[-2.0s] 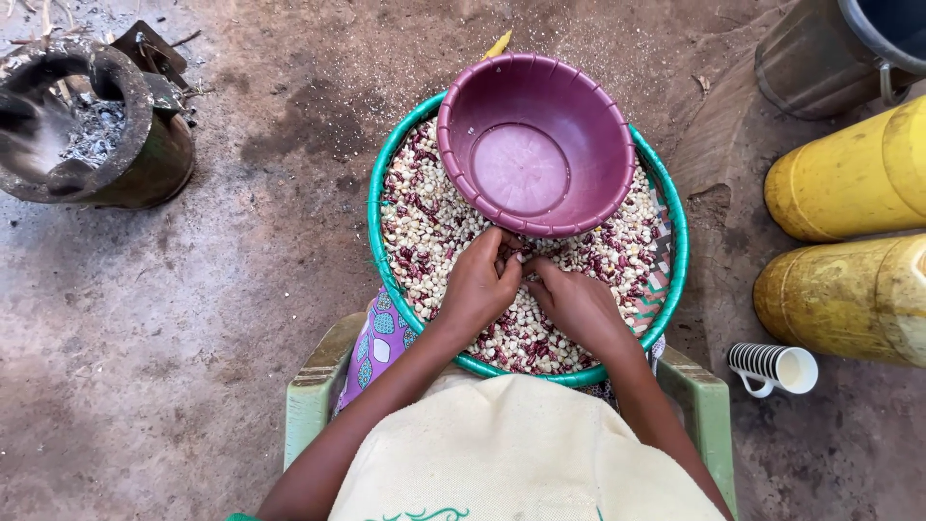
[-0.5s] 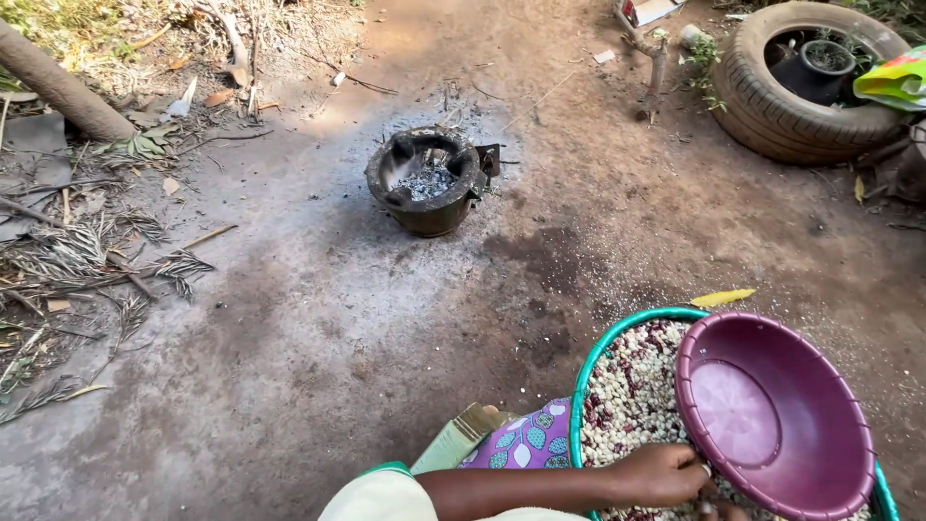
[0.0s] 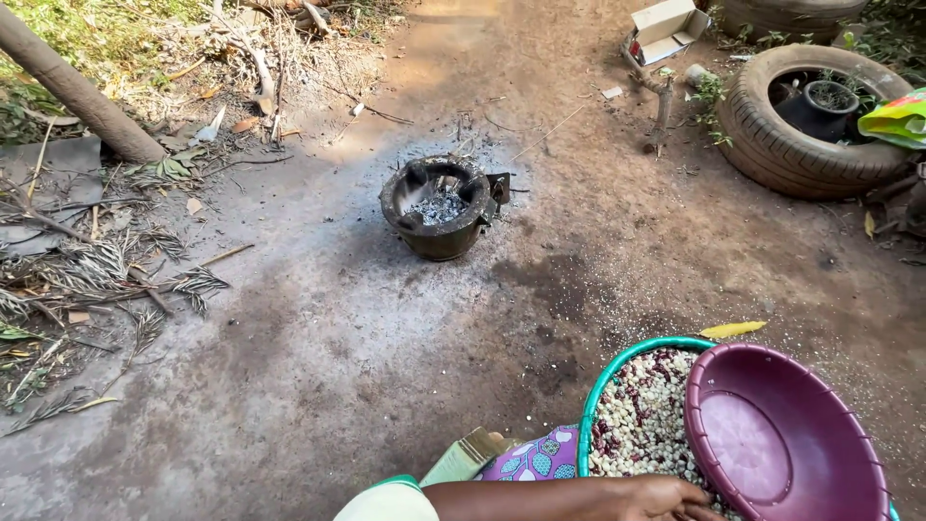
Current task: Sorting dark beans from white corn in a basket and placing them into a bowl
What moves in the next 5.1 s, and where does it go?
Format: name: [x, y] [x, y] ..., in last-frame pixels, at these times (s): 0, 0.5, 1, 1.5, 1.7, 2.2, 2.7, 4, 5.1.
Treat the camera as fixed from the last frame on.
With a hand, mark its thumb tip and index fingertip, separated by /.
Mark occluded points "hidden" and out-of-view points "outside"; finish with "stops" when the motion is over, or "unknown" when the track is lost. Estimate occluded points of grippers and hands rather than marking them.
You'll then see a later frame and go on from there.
handful of dark red beans: hidden outside [668, 495] [656, 467] [655, 468] [653, 470] [663, 499] [657, 474] [665, 491]
left hand: [710, 496]/outside [705, 504]/[723, 519] [686, 440]/[682, 456] [669, 435]/[697, 454] [669, 437]/[695, 455] [666, 438]/[695, 456] [688, 474]/[714, 505] [671, 445]/[703, 463] [684, 465]/[715, 493]

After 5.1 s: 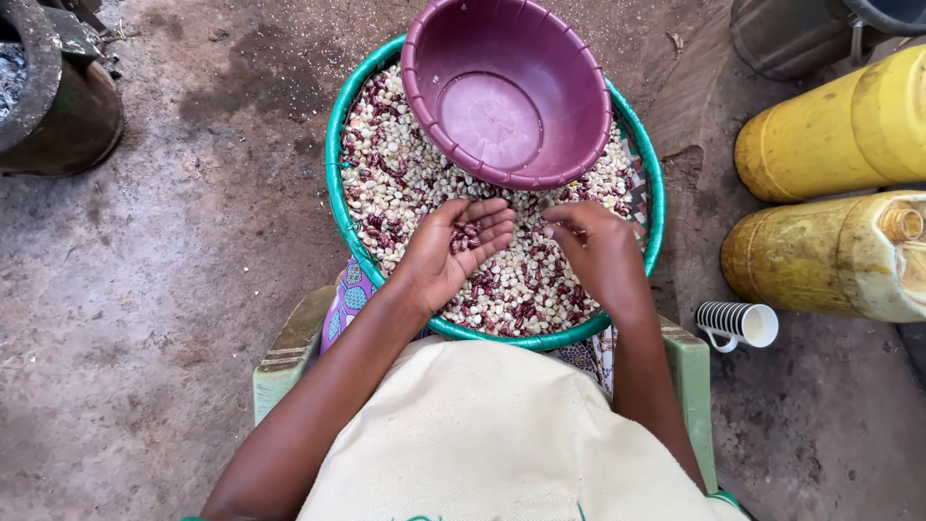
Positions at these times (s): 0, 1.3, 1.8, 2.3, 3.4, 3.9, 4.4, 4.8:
handful of dark red beans: [464, 237] [461, 232] [459, 232] [462, 231] [467, 231] [483, 238] [485, 229] [480, 229]
left hand: [465, 200]/[502, 202] [460, 197]/[494, 196] [457, 197]/[490, 195] [459, 197]/[494, 195] [462, 196]/[498, 198] [482, 202]/[514, 210] [485, 192]/[522, 201] [492, 205]/[510, 197]
right hand: [552, 227]/[546, 214] [547, 221]/[539, 217] [534, 233]/[529, 227] [558, 216]/[544, 212] [554, 220]/[545, 210] [515, 222]/[506, 207] [528, 229]/[522, 217] [532, 221]/[529, 218]

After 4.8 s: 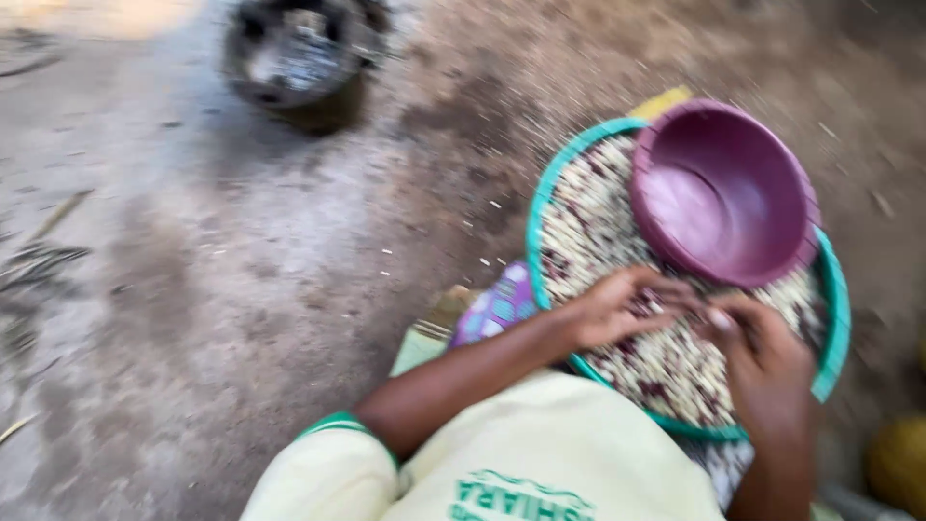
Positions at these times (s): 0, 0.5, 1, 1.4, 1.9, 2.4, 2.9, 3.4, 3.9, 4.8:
handful of dark red beans: [645, 302] [643, 315] [641, 315] [632, 310] [653, 322] [650, 325] [639, 327] [659, 324] [656, 329] [646, 319]
left hand: [668, 286]/[688, 285] [663, 279]/[687, 297] [661, 271]/[697, 297] [665, 273]/[698, 295] [648, 258]/[694, 304] [637, 253]/[688, 311] [639, 255]/[682, 312] [647, 250]/[710, 319] [662, 259]/[699, 321] [673, 291]/[685, 303]
right hand: [718, 314]/[713, 310] [706, 305]/[695, 290] [658, 319]/[669, 308] [657, 310]/[656, 313] [704, 298]/[698, 298] [691, 305]/[685, 305] [670, 308]/[671, 298] [764, 304]/[768, 299] [714, 308]/[710, 301] [674, 325]/[680, 314]

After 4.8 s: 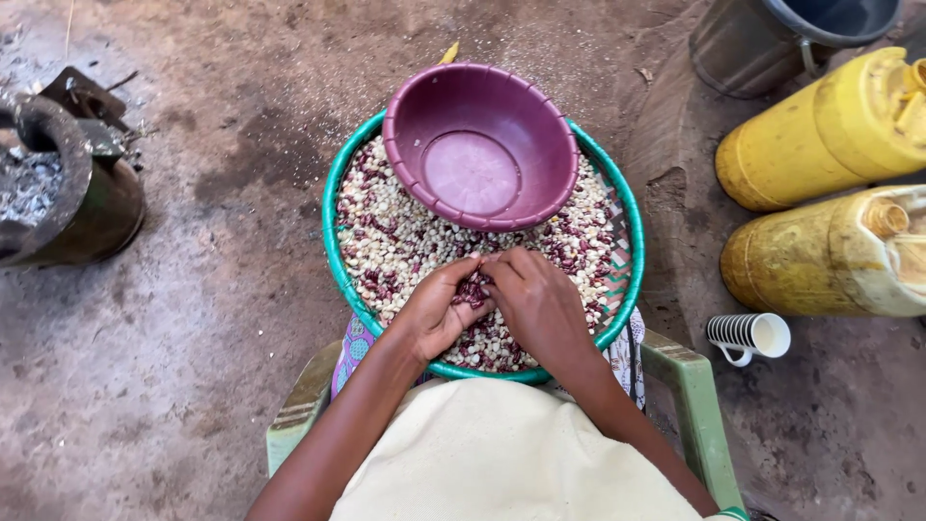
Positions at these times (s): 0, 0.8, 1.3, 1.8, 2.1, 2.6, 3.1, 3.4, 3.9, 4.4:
handful of dark red beans: [472, 289] [471, 289] [462, 286] [453, 282] [454, 283] [456, 285] [462, 286] [451, 276] [451, 275] [472, 282]
left hand: [479, 253]/[495, 257] [477, 254]/[494, 257] [454, 231]/[442, 267] [456, 236]/[477, 251] [459, 239]/[490, 245] [462, 242]/[499, 247] [464, 248]/[498, 253] [444, 243]/[476, 239] [445, 244]/[476, 238] [466, 247]/[502, 249]
right hand: [488, 286]/[488, 273] [492, 276]/[486, 279] [582, 257]/[586, 219] [533, 270]/[524, 256] [530, 268]/[523, 255] [534, 262]/[528, 261] [509, 263]/[495, 245] [534, 269]/[521, 261] [522, 287]/[517, 271] [518, 254]/[508, 250]

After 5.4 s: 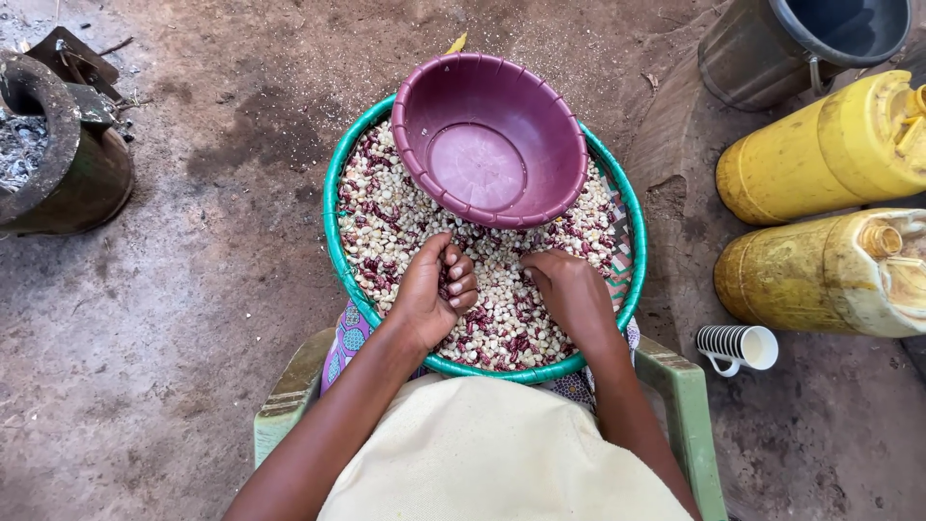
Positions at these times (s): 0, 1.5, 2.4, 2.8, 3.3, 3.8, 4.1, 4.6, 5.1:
handful of dark red beans: hidden [461, 277] [470, 279] [477, 284] [479, 285] [465, 277] [460, 277] stops
left hand: [451, 233]/[447, 259] [460, 239]/[493, 242] [476, 240]/[492, 255] [474, 241]/[499, 255] [477, 241]/[506, 254] [465, 239]/[494, 252] [453, 226]/[444, 260] [456, 231]/[462, 250] [456, 231]/[483, 243]
right hand: [533, 268]/[520, 265] [537, 266]/[524, 248] [496, 269]/[474, 246] [487, 271]/[480, 266] [494, 264]/[485, 264] [566, 240]/[566, 242] [550, 279]/[539, 258] [525, 282]/[519, 277] [527, 279]/[525, 279]

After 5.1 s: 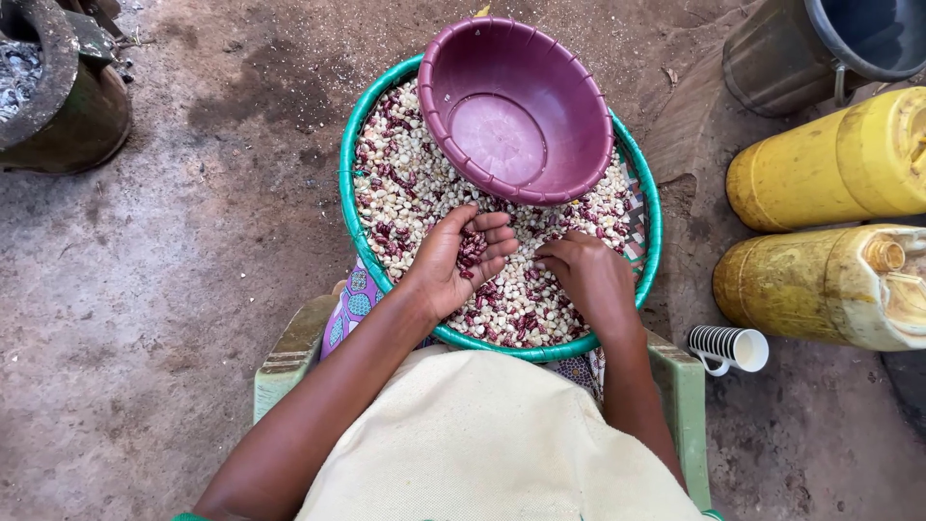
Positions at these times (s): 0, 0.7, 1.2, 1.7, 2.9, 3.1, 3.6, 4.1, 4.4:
left hand: [475, 205]/[501, 220] [487, 214]/[518, 220] [479, 213]/[508, 219] [477, 213]/[508, 218] [474, 214]/[507, 217] [473, 214]/[504, 217] [491, 218]/[526, 226] [483, 215]/[512, 222] [481, 214]/[510, 219]
right hand: [541, 261]/[540, 261] [547, 242]/[538, 232] [533, 282]/[526, 269] [529, 284]/[524, 274] [530, 279]/[517, 269] [529, 281]/[515, 273] [552, 252]/[544, 230] [542, 288]/[534, 267] [531, 295]/[513, 277]

